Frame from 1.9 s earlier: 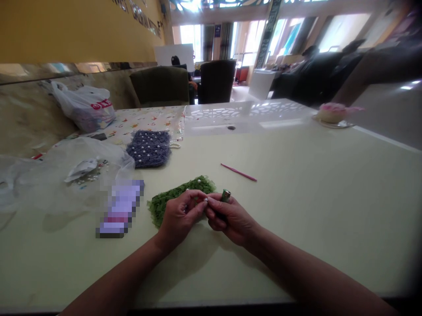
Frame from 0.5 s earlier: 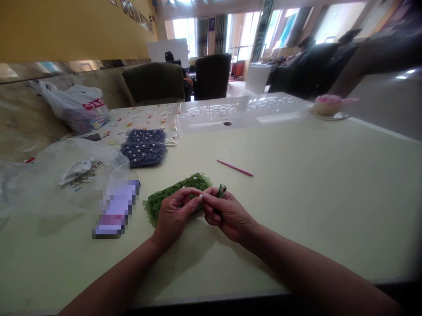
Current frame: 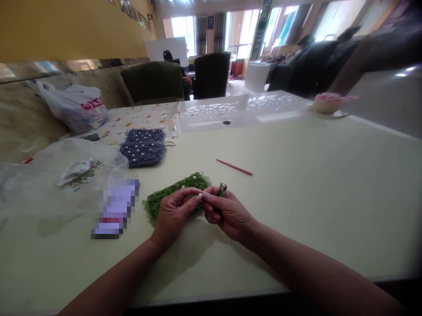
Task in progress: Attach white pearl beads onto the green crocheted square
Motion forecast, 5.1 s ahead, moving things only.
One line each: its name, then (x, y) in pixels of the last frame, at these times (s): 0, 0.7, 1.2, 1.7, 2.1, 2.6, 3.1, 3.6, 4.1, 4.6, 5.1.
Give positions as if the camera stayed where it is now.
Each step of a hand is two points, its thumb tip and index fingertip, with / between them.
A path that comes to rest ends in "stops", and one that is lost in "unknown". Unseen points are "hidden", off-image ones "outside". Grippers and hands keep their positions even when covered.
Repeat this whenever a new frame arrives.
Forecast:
green lighter: (221, 192) (218, 197) (222, 194) (213, 199) (209, 202) (200, 211) (214, 206) (216, 204) (216, 204) (221, 192) (203, 194)
white pearl beads: (200, 196) (202, 196) (185, 205) (191, 205) (189, 204) (188, 210) (185, 211) (181, 200) (176, 189) (171, 178) (180, 183)
left hand: (200, 197)/(200, 195) (199, 194)/(198, 198) (186, 192)/(190, 189) (182, 191)/(195, 183) (182, 190)/(193, 180) (187, 192)/(198, 183) (193, 192)/(194, 197) (195, 190)/(195, 202) (197, 191)/(197, 204) (175, 176)/(175, 181) (173, 176)/(174, 181)
right hand: (204, 193)/(207, 199) (200, 199)/(199, 195) (201, 193)/(197, 195) (206, 201)/(194, 196) (202, 203)/(194, 199) (199, 210)/(190, 208) (200, 196)/(196, 194) (199, 199)/(196, 194) (200, 199)/(197, 198) (204, 189)/(202, 193) (200, 194)/(196, 195)

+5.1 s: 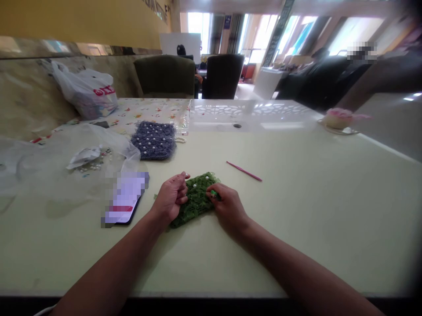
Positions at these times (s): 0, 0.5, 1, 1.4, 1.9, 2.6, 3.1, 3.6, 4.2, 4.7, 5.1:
green lighter: (214, 194) (238, 186) (234, 192) (233, 192) (227, 208) (207, 211) (237, 192) (233, 192) (235, 192) (235, 194) (217, 206)
white pearl beads: (196, 181) (204, 187) (214, 196) (215, 196) (202, 207) (199, 212) (199, 210) (214, 196) (213, 194) (196, 179) (179, 175)
left hand: (189, 172)/(188, 178) (205, 185)/(202, 184) (215, 199)/(214, 196) (214, 195)/(213, 194) (203, 194)/(210, 188) (203, 193)/(213, 187) (201, 191)/(208, 191) (218, 197)/(215, 193) (214, 193)/(213, 192) (196, 179)/(195, 177) (184, 172)/(182, 172)
right hand: (211, 194)/(207, 194) (224, 183)/(222, 186) (217, 194)/(217, 198) (217, 193)/(218, 199) (214, 203)/(207, 200) (215, 214)/(202, 205) (216, 189)/(214, 194) (217, 191)/(221, 199) (219, 190)/(221, 198) (219, 189)/(220, 195) (224, 209)/(219, 210)

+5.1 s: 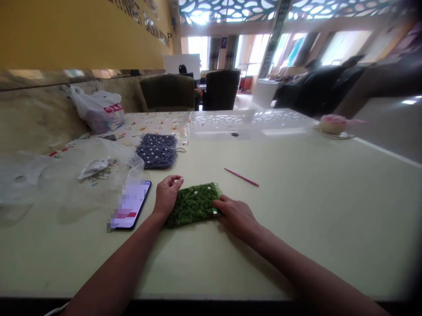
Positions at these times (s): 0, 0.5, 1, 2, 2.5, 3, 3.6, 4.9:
green crocheted square: (193, 205) (205, 213) (205, 213) (207, 217) stops
green lighter: (216, 212) (225, 203) (229, 213) (239, 284) (175, 234) (123, 194) (98, 176) (205, 192)
white pearl beads: (179, 182) (194, 188) (195, 189) (193, 185) hidden hidden hidden hidden
left hand: (184, 179)/(182, 180) (197, 187)/(195, 188) (197, 188)/(196, 188) (195, 184)/(194, 185) (188, 178)/(187, 177) (73, 177)/(68, 190) (81, 190)/(80, 200) (153, 184)/(147, 189)
right hand: (222, 214)/(218, 215) (225, 204)/(220, 202) (229, 205)/(219, 198) (202, 278)/(180, 274) unknown

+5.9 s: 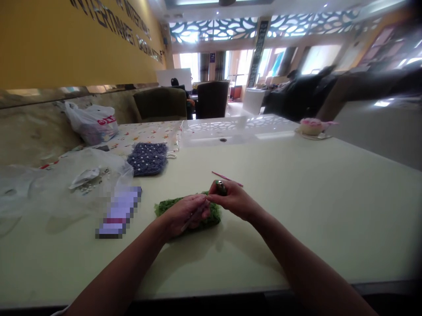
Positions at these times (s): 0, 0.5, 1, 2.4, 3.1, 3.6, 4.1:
green lighter: (221, 188) (214, 193) (215, 195) (219, 193) (222, 184) (132, 183) (119, 169)
translucent glue stick: (196, 212) (198, 199) (200, 204) (195, 209) (169, 181) hidden hidden
left hand: (208, 196)/(205, 208) (200, 189)/(203, 202) (204, 191)/(207, 202) (183, 181)/(183, 178) (171, 174)/(172, 180) (66, 177)/(72, 183) (34, 201)/(39, 205)
right hand: (206, 197)/(214, 200) (201, 199)/(201, 199) (201, 198)/(204, 200) (208, 202)/(215, 206) (211, 188)/(210, 191) (132, 187)/(135, 188) (117, 173)/(119, 173)

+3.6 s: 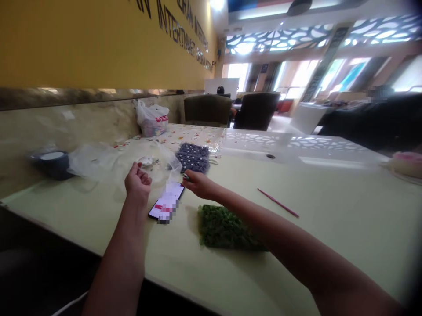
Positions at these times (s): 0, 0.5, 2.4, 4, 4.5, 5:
green lighter: (187, 178) (174, 161) (206, 126) (256, 174) (255, 170) (256, 170)
clear plastic bag of craft supplies: (148, 166) (148, 166) (172, 147) (255, 180) (255, 181) (261, 184)
left hand: (141, 159)/(143, 165) (118, 172)/(120, 176) (151, 152)/(153, 155) unknown
right hand: (186, 181)/(188, 183) (173, 165)/(173, 165) (198, 130)/(198, 129) (248, 174)/(251, 179) (247, 174)/(247, 175) (248, 170)/(247, 170)

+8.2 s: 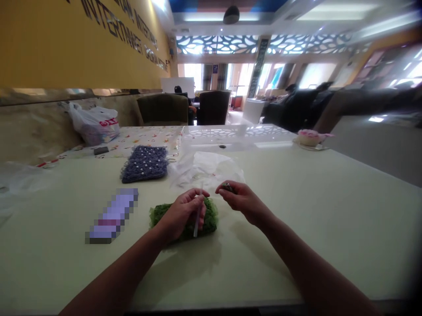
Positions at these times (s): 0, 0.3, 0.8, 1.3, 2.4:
green lighter: (229, 188) (225, 188) (223, 192) (219, 199) (227, 198)
translucent glue stick: (198, 215) (174, 196) (192, 199) (199, 209) (209, 196)
left hand: (206, 196)/(208, 197) (184, 181)/(186, 182) (195, 187)/(197, 188) (199, 189)/(198, 197) (209, 200)/(208, 202)
right hand: (218, 191)/(218, 195) (218, 190)/(215, 193) (213, 197)/(226, 201) (219, 188)/(209, 203) (224, 189)/(227, 205)

